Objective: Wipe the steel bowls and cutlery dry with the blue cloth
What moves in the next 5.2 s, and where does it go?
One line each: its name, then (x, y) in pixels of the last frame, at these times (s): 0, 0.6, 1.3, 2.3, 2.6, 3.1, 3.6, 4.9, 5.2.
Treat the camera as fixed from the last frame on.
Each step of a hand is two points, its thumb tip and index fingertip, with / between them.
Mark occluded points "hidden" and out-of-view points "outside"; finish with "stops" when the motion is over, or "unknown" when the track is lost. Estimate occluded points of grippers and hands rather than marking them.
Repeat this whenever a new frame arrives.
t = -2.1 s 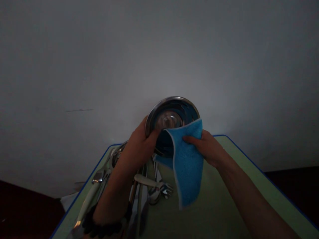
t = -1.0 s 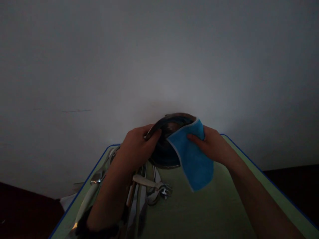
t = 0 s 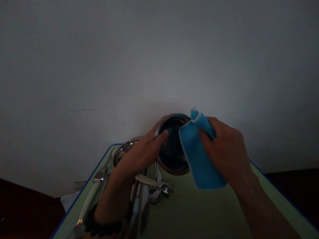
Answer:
steel bowl: (175, 144) (172, 141) (175, 146) (180, 142) (181, 141) (170, 129) (179, 135) (184, 143) (181, 145)
blue cloth: (200, 151) (198, 151) (195, 141) (181, 143) (183, 139) (190, 139) (199, 137) (215, 142) (218, 151)
left hand: (169, 129)/(172, 118) (166, 126)/(171, 119) (167, 127)/(175, 124) unknown
right hand: (202, 128)/(199, 122) (197, 131)/(193, 130) (180, 145)/(174, 140) (174, 161)/(163, 150) (171, 154)/(164, 136) (174, 154)/(169, 145) (175, 144)/(177, 128) (199, 137)/(195, 139) (202, 136)/(194, 136)

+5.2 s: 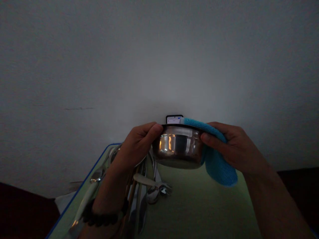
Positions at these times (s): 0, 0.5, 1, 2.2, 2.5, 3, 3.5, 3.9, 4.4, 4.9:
steel bowl: (179, 145) (172, 152) (174, 145) (169, 126) (168, 125) (174, 125) (174, 126) (173, 126) stops
blue cloth: (215, 151) (199, 146) (203, 143) (192, 126) (186, 125) (191, 125) (192, 126) (190, 126) stops
left hand: (160, 125)/(155, 142) (173, 137)/(160, 150) (164, 127)/(155, 144) (167, 146)/(173, 142) (170, 145)/(172, 142) (172, 144)/(177, 143) (175, 146)/(179, 146) (174, 147)/(178, 147) stops
right hand: (200, 136)/(192, 136) (184, 142)/(177, 142) (190, 135)/(186, 128) (208, 137)/(200, 135) (196, 146)/(184, 139) (199, 140)/(195, 140) (195, 147)/(192, 144) stops

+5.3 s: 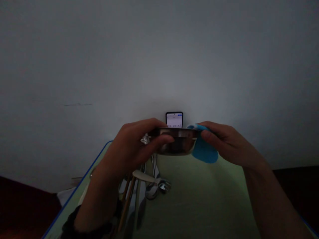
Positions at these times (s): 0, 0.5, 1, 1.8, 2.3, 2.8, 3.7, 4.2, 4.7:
steel bowl: (174, 141) (177, 144) (173, 144) (165, 140) (158, 117) (176, 143) (180, 140) (197, 123) (203, 121)
blue cloth: (204, 146) (204, 151) (204, 139) (175, 121) (197, 137) (219, 151) (188, 140) (218, 143) (240, 148)
left hand: (171, 139)/(168, 134) (172, 129)/(166, 137) (171, 128)/(163, 143) (165, 120)/(160, 136) (131, 105)/(139, 126) unknown
right hand: (201, 135)/(192, 137) (193, 124)/(194, 136) (208, 114)/(204, 123) (179, 136)/(172, 114) unknown

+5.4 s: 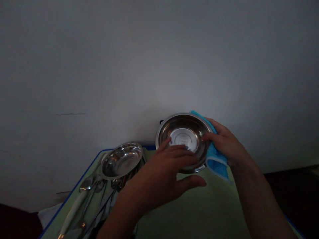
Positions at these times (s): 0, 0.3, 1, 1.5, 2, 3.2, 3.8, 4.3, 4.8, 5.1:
steel bowl: (183, 141) (177, 150) (170, 160) (173, 144) (176, 143) (175, 148) (171, 154) (167, 166) (161, 127) (163, 130)
blue cloth: (215, 154) (215, 157) (210, 164) (205, 155) (208, 154) (211, 174) (206, 173) (204, 177) (198, 152) (200, 152)
left hand: (204, 182)/(204, 161) (163, 141)/(157, 122) (156, 137)/(153, 141) (157, 135)/(153, 124) (161, 137)/(154, 134) (156, 135)/(158, 130) (162, 134)/(169, 125) (161, 139)/(166, 139) (140, 128)/(133, 114) (145, 132)/(139, 116)
right hand: (203, 137)/(196, 118) (199, 139)/(190, 117) (189, 141)/(179, 122) (193, 130)/(190, 116) (195, 130)/(192, 116) (193, 136)/(188, 130) (189, 141)/(179, 127) (183, 144)/(175, 132) (209, 125)/(186, 125) (199, 134)/(186, 118)

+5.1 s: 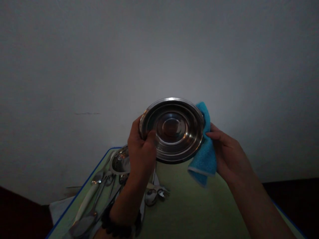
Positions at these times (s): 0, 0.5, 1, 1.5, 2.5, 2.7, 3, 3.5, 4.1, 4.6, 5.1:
steel bowl: (171, 129) (175, 145) (172, 160) (177, 163) (168, 144) (174, 162) (179, 174) (176, 145) (185, 171) (176, 146) (176, 161)
blue cloth: (205, 151) (210, 169) (179, 141) (194, 145) (193, 144) (189, 147) (182, 146) (198, 140) (187, 142) (195, 136) (190, 148)
left hand: (155, 130)/(150, 116) (157, 137)/(164, 123) (163, 140)/(164, 131) (169, 139)/(174, 136) (160, 130)/(163, 124) (174, 149)/(179, 144) (172, 156)/(178, 159) (163, 132)/(167, 128) (174, 152)/(177, 156) (165, 134)/(166, 133) (166, 145)/(165, 152)
right hand: (205, 134)/(192, 119) (195, 136)/(190, 140) (189, 160)/(177, 151) (191, 147)/(191, 138) (186, 142)/(184, 146) (188, 151)/(179, 144) (186, 154)/(179, 131) (192, 138)/(193, 150) (189, 148)/(189, 121) (191, 138)/(193, 146) (187, 150)/(186, 149)

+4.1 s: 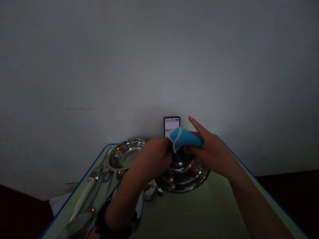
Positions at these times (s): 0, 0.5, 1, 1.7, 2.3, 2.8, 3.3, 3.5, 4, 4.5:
steel bowl: (182, 167) (173, 142) (174, 158) (183, 160) (181, 176) (176, 173) (183, 183) (182, 184) (189, 172) (179, 166)
blue cloth: (185, 139) (194, 132) (188, 145) (199, 168) (198, 170) (194, 180) (204, 174) (203, 174) (206, 162) (200, 173)
left hand: (172, 149)/(174, 152) (162, 130)/(164, 129) (163, 141)/(163, 148) (179, 187)/(169, 165) (174, 192)/(165, 165) (174, 187)/(166, 167) (171, 188)/(171, 173) (173, 188)/(172, 175) (174, 182)/(177, 183) (173, 179)/(176, 186)
right hand: (187, 145)/(188, 117) (189, 134)/(192, 142) (186, 146)/(184, 145) (196, 167)/(193, 169) (192, 170)/(191, 168) (189, 174)/(185, 180) (201, 184)/(196, 167) (197, 182)/(193, 170) (205, 172)/(201, 170) (193, 174)/(196, 184)

